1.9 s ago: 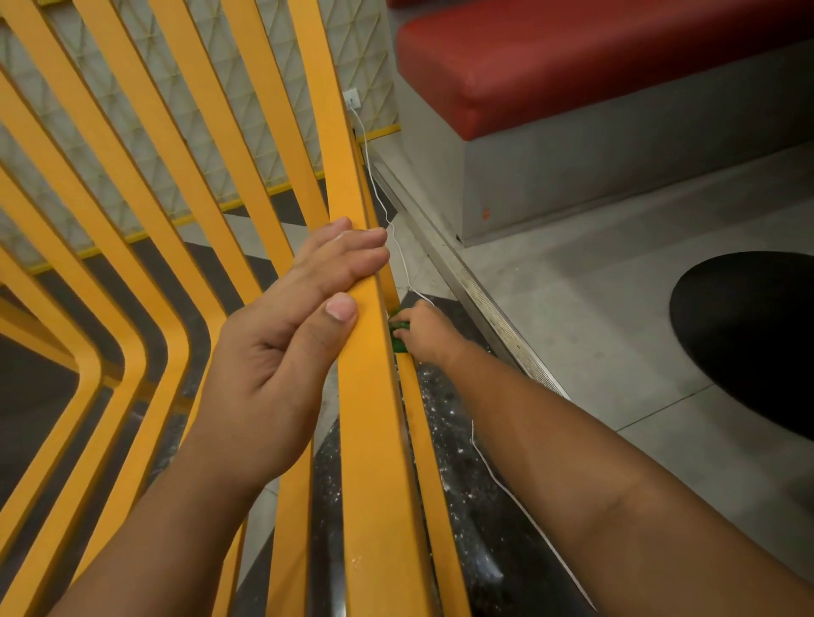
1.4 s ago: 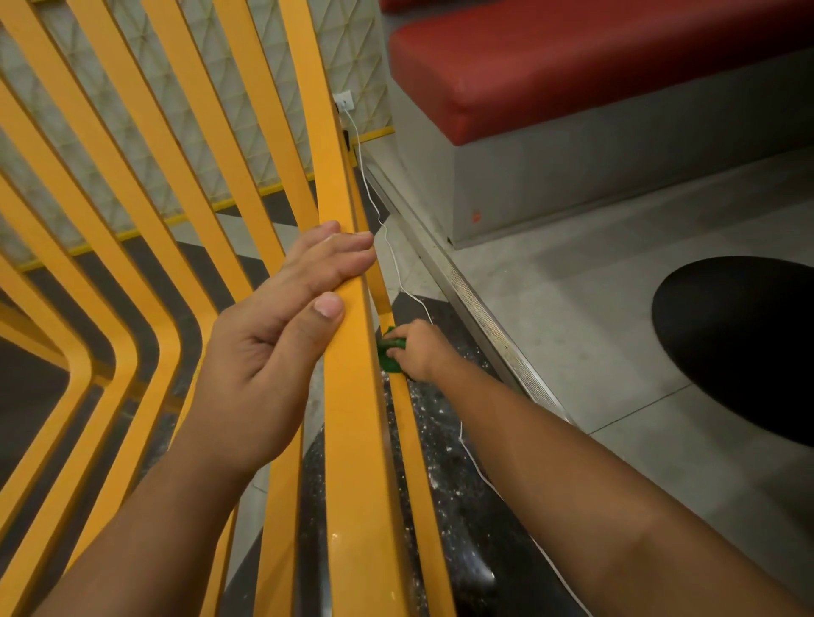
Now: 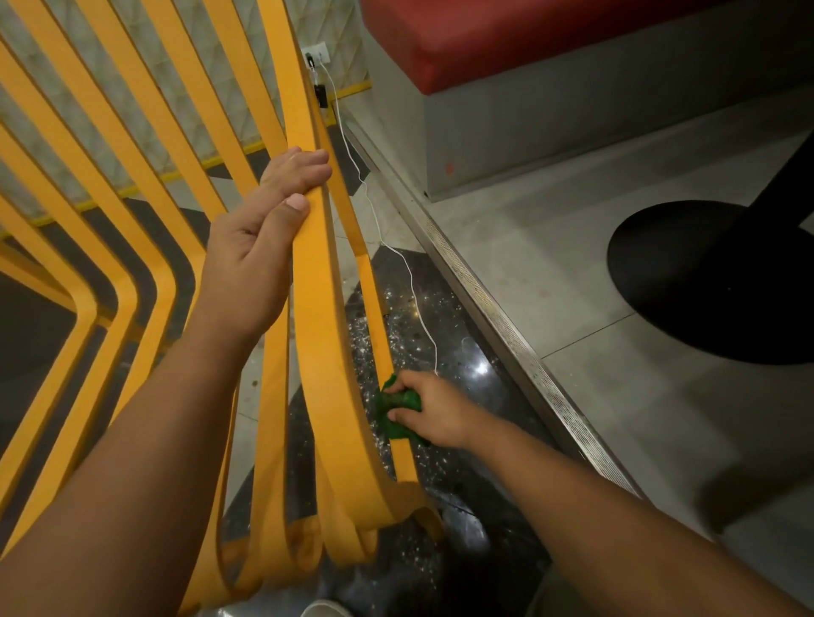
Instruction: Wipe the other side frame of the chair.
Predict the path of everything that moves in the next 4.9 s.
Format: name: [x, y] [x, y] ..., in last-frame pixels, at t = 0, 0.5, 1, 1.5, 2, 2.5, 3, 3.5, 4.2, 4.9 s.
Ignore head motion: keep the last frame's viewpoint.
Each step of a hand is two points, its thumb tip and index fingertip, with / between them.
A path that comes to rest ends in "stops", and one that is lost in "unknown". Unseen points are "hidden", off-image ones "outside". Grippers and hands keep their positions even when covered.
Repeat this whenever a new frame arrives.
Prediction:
green rag: [397, 410] [416, 456] [384, 416] [346, 355] [267, 190] [306, 184] [245, 192] [322, 318] [316, 266] [321, 249]
left hand: [301, 203]/[325, 172] [302, 204]/[327, 179] [299, 206]/[306, 166] [291, 254]/[292, 199] [211, 160]/[221, 125] [274, 167]/[284, 112] [237, 164]/[234, 144] [318, 317]/[323, 297] [293, 273]/[310, 251] [298, 253]/[314, 235]
right hand: [388, 414]/[386, 394] [404, 460]/[400, 446] [363, 409]/[377, 363] [310, 345]/[340, 314] [231, 52]/[234, 127] [382, 190]/[352, 185] [331, 181]/[321, 171] [276, 172]/[299, 153] [282, 136]/[313, 142] [286, 137]/[315, 138]

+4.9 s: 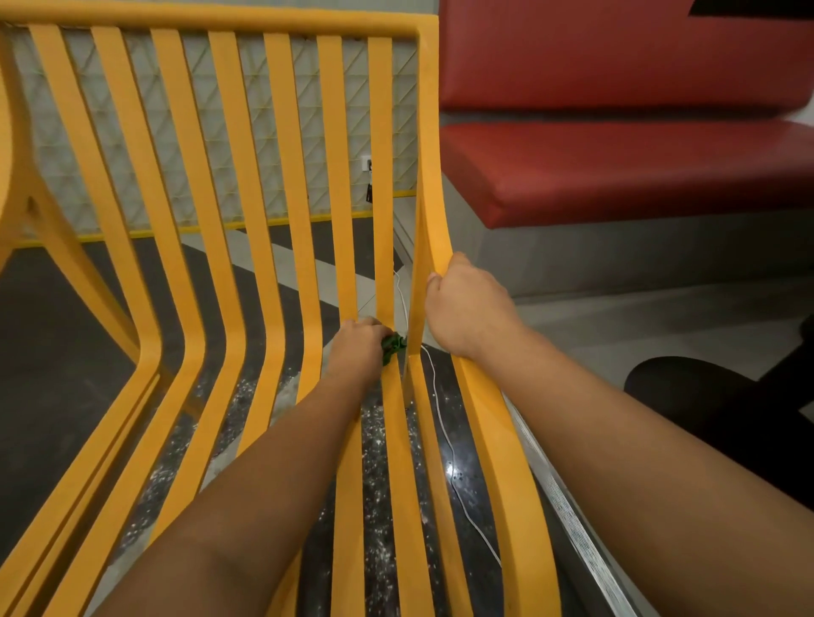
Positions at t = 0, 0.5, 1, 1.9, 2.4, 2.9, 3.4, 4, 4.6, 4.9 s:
green rag: [392, 346] [387, 344] [377, 350] [353, 324] [351, 316] [346, 339] [380, 347] [386, 311] [387, 244] [386, 241]
left hand: [371, 346]/[387, 332] [366, 347]/[383, 334] [366, 351]/[373, 338] [335, 332]/[340, 322] [334, 322]/[337, 315] [336, 346]/[337, 336] [369, 355]/[378, 337] [369, 318]/[376, 310] [368, 248]/[375, 237] [368, 244]/[374, 233]
right hand: [436, 271]/[449, 272] [435, 270]/[449, 240] [437, 277]/[450, 238] [437, 275]/[448, 239] [437, 281]/[449, 236] [437, 273]/[450, 239] [437, 271]/[450, 237] [438, 273]/[451, 237] [438, 283]/[452, 236] [439, 286]/[459, 230]

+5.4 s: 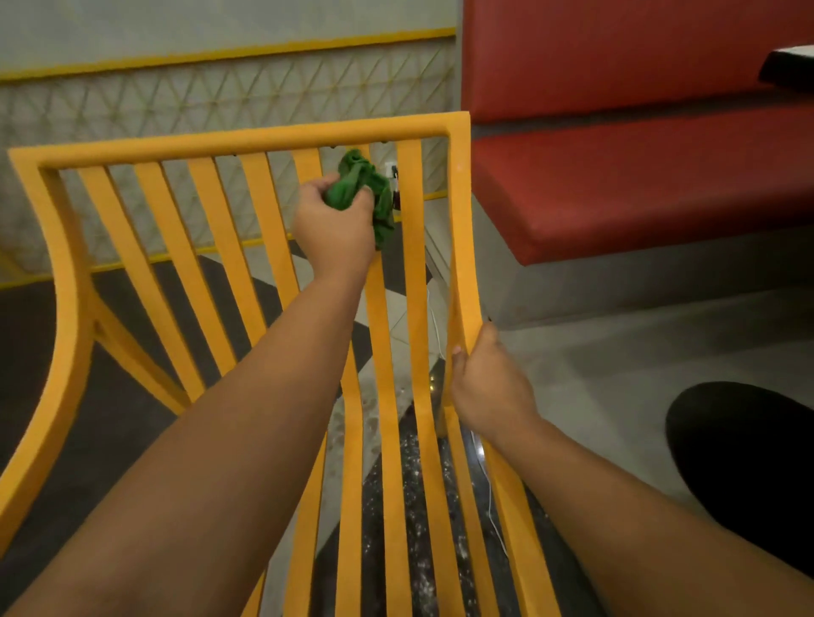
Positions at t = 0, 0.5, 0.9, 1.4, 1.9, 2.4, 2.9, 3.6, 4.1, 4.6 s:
green rag: [361, 193] [399, 166] [325, 174] [436, 120] [468, 150] [459, 123] [338, 130] [142, 147] [83, 155] [42, 183]
left hand: [363, 186]/[338, 181] [391, 154]/[373, 151] [320, 167]/[296, 163] [426, 139]/[422, 87] [450, 154]/[458, 125] [456, 118]/[454, 90] [318, 128]/[322, 109] [109, 145]/[122, 127] [43, 147]/[66, 128] [24, 200]/[15, 174]
right hand: [456, 340]/[474, 330] [459, 336]/[472, 338] [459, 331]/[475, 333] [462, 334]/[473, 334] [466, 327]/[469, 334] [465, 320]/[470, 330] [467, 308]/[478, 302] [262, 139]/[285, 135] [243, 143]/[266, 133] [150, 168]/[163, 140]

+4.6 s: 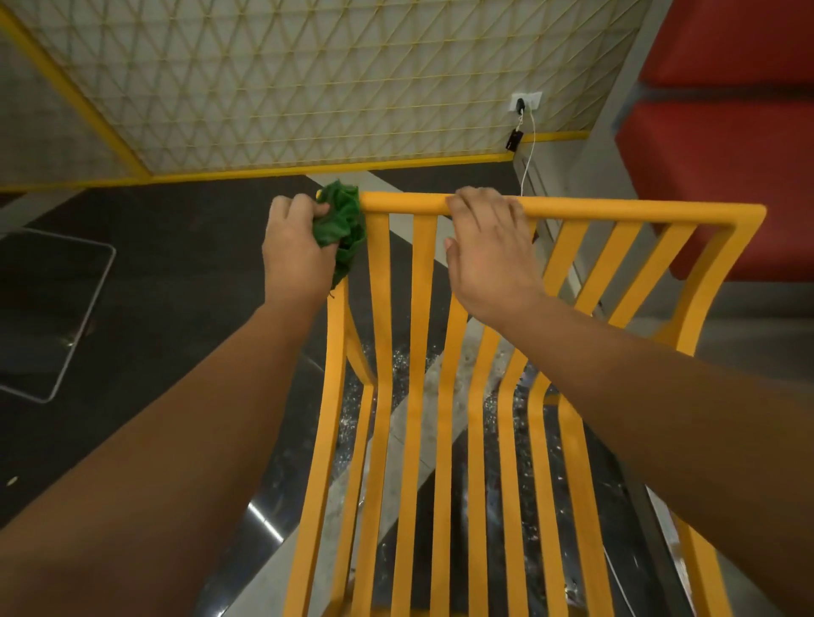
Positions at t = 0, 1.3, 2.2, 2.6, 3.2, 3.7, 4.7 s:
green rag: [340, 226] [347, 434] [386, 484] [384, 473] [418, 510] [424, 506] [489, 570]
left hand: [327, 242]/[321, 218] [328, 452]/[330, 416] [373, 498]/[373, 474] [374, 484]/[370, 465] [410, 530]/[406, 497] [415, 527]/[414, 498] [477, 596]/[478, 563]
right hand: [450, 238]/[453, 201] [425, 447]/[428, 416] [439, 536]/[448, 475] [438, 534]/[449, 477] [462, 541]/[481, 482] [468, 535]/[480, 482] [514, 565]/[518, 517]

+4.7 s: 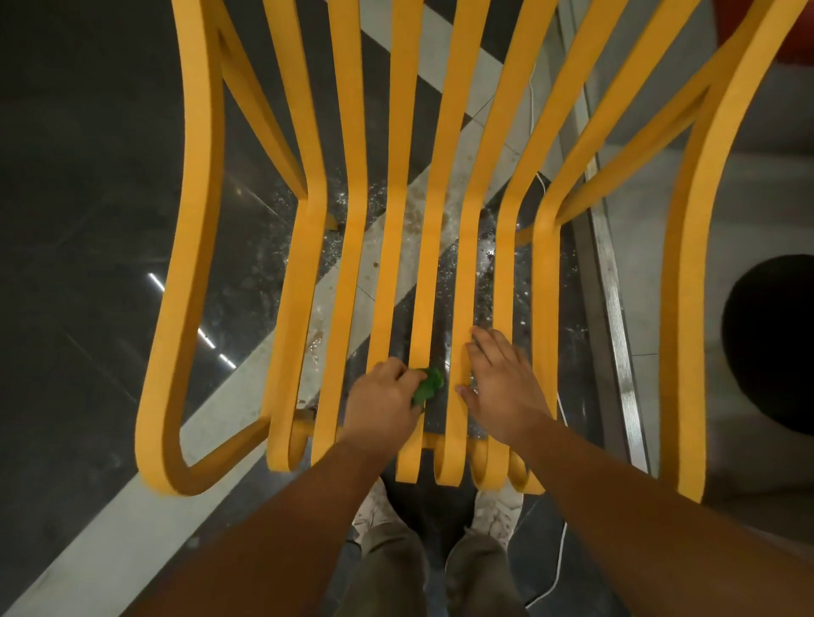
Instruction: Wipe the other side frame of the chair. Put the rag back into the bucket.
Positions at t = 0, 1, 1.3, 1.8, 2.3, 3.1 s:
green rag: [429, 385] [421, 384] [469, 337] hidden hidden hidden
left hand: [413, 408]/[417, 379] [409, 384]/[412, 360] [454, 352]/[458, 309] unknown
right hand: [458, 380]/[469, 335] [466, 383]/[474, 342] [527, 353]/[525, 294] unknown

